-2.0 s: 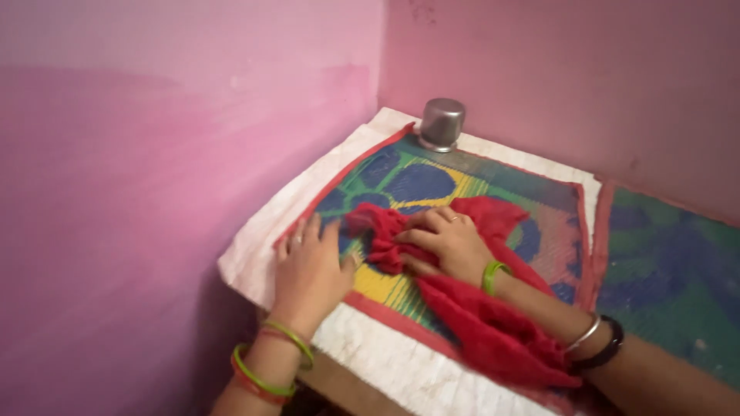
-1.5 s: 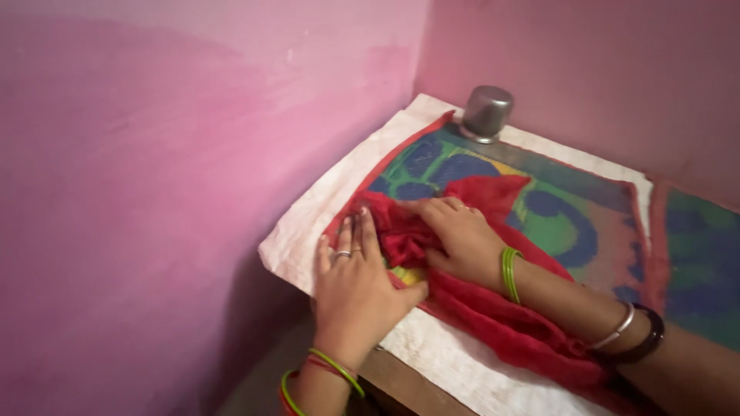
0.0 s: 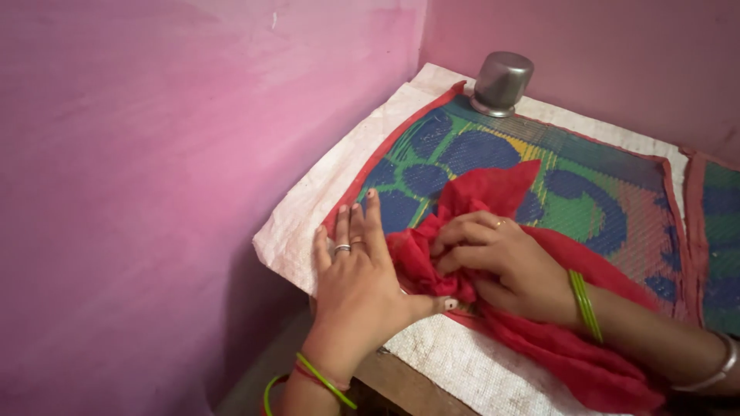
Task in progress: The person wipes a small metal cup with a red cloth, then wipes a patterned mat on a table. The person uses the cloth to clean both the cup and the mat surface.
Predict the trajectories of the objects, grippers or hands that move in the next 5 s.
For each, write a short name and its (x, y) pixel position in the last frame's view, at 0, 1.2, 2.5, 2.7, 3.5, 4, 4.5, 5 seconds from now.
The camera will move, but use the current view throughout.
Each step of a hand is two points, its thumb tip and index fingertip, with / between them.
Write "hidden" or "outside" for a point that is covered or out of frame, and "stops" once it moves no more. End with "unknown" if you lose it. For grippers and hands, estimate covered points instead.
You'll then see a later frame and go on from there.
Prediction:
red cloth: (503, 277) (491, 259) (515, 278) (550, 303) (561, 311) (551, 306) (584, 329) (570, 321)
left hand: (450, 305)/(364, 190) (446, 308)/(374, 192) (451, 312)/(369, 196) (452, 312)/(371, 195) (405, 264)/(377, 207) (418, 262)/(391, 217) (421, 263)/(395, 219) (441, 273)/(396, 214)
right hand: (467, 284)/(445, 275) (429, 257)/(395, 246) (465, 285)/(439, 276) (514, 306)/(484, 295) (525, 319)/(491, 312) (510, 315)/(479, 309) (554, 348)/(521, 342) (524, 334)/(494, 332)

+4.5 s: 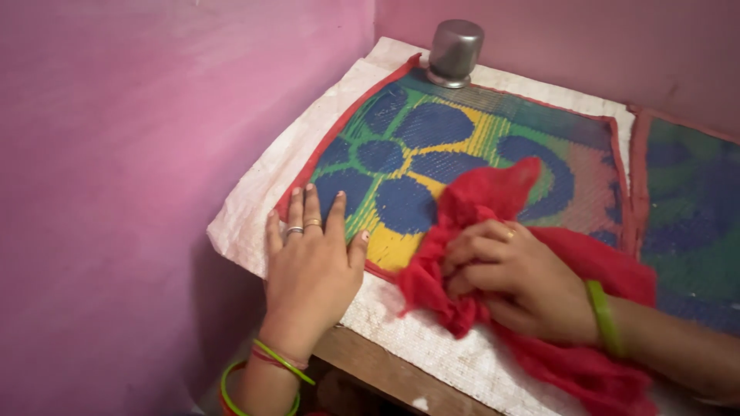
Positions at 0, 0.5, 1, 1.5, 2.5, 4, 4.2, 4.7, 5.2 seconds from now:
red cloth: (515, 277) (501, 272) (581, 305) (617, 314) (617, 288) (592, 213) (571, 256) (558, 199) (552, 235)
left hand: (363, 233)/(336, 193) (383, 241)/(336, 188) (393, 245)/(344, 190) (489, 260)/(481, 210) (517, 288)/(500, 236) (521, 299)/(495, 222) (513, 304)/(491, 228) (522, 297)/(494, 221) (521, 298)/(489, 230)
right hand: (490, 299)/(458, 297) (462, 290)/(433, 291) (537, 332)/(505, 327) (566, 333)/(526, 298) (558, 273)/(548, 232) (577, 200)/(570, 154) (546, 246)/(521, 190) (541, 185)/(532, 143) (533, 224)/(515, 171)

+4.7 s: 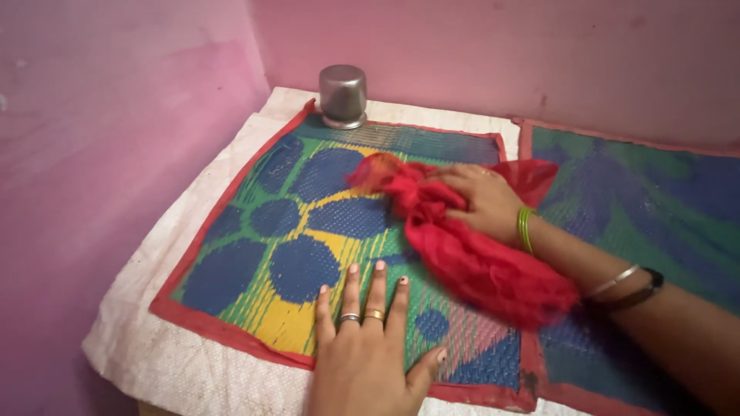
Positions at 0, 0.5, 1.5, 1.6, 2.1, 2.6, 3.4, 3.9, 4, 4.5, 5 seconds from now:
red cloth: (462, 231) (460, 271) (460, 176) (464, 175) (449, 249) (435, 235) (430, 175) (455, 235) (466, 244) (474, 200) (477, 173)
right hand: (444, 220)/(427, 182) (441, 264)/(412, 216) (445, 166)/(449, 133) (445, 169)/(449, 135) (428, 249)/(413, 199) (410, 225)/(406, 178) (409, 166)/(420, 131) (438, 225)/(435, 180) (446, 233)/(440, 187) (459, 188)/(464, 148) (464, 158)/(470, 122)

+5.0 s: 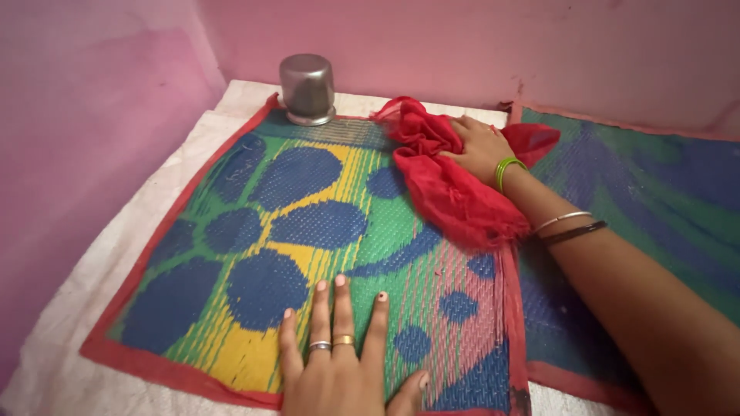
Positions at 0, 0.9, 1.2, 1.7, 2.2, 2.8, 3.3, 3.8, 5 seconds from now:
red cloth: (453, 171) (416, 298) (384, 248) (441, 319) (474, 270) (453, 234) (439, 207) (442, 216) (452, 210)
left hand: (424, 373)/(380, 286) (421, 392)/(365, 322) (424, 380)/(364, 305) (347, 305)/(323, 263) (394, 222)/(381, 197) (388, 227)/(375, 202) (390, 228)/(366, 190) (395, 228)/(368, 192) (399, 223)/(372, 187)
right hand: (439, 157)/(444, 117) (401, 296)/(366, 236) (365, 238)/(351, 190) (431, 328)/(385, 266) (456, 258)/(435, 207) (426, 224)/(425, 173) (416, 192)/(413, 151) (422, 205)/(420, 158) (449, 183)/(439, 151)

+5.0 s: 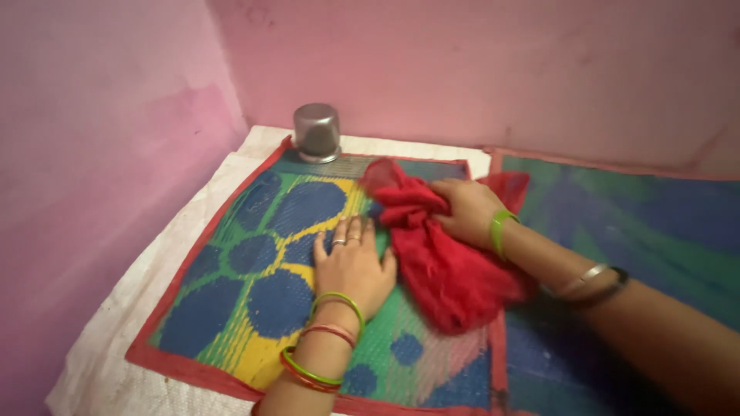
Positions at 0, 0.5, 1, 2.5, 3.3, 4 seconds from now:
red cloth: (439, 240) (571, 340) (534, 246) (518, 259) (515, 262) (499, 223)
left hand: (389, 251)/(367, 219) (481, 281)/(479, 250) (496, 271)/(485, 237) (476, 271)/(465, 242) (472, 273)/(465, 243) (480, 278)/(471, 233)
right hand: (435, 217)/(427, 188) (546, 371)/(526, 280) (530, 229)/(536, 190) (496, 236)/(484, 197) (492, 251)/(490, 207) (482, 208)/(488, 173)

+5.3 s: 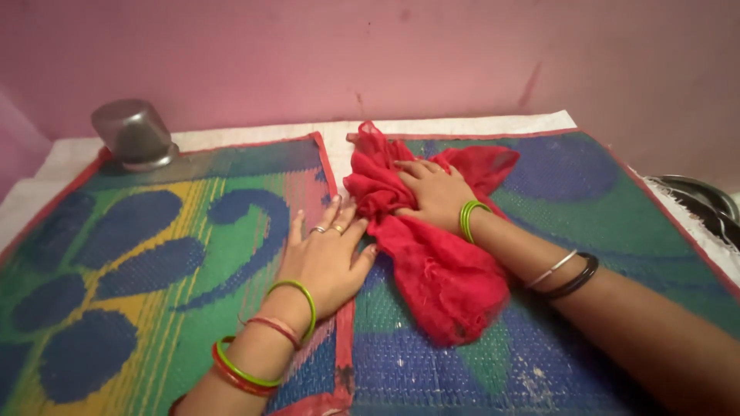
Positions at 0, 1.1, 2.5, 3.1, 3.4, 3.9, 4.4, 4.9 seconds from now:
red cloth: (425, 225) (451, 211) (481, 243) (477, 207) (459, 181) (474, 222) (446, 178) (503, 176)
left hand: (368, 248)/(362, 217) (367, 253)/(381, 223) (394, 251)/(371, 210) (442, 210)/(424, 172) (446, 219)/(422, 174) (410, 203)/(391, 163) (426, 213)/(397, 163) (428, 202)/(389, 165)
right hand: (395, 218)/(393, 170) (437, 196)/(448, 159) (446, 226)/(449, 185) (458, 175)/(456, 139) (446, 154)/(457, 112) (449, 203)/(438, 168) (425, 154)/(422, 124) (496, 149)/(505, 131)

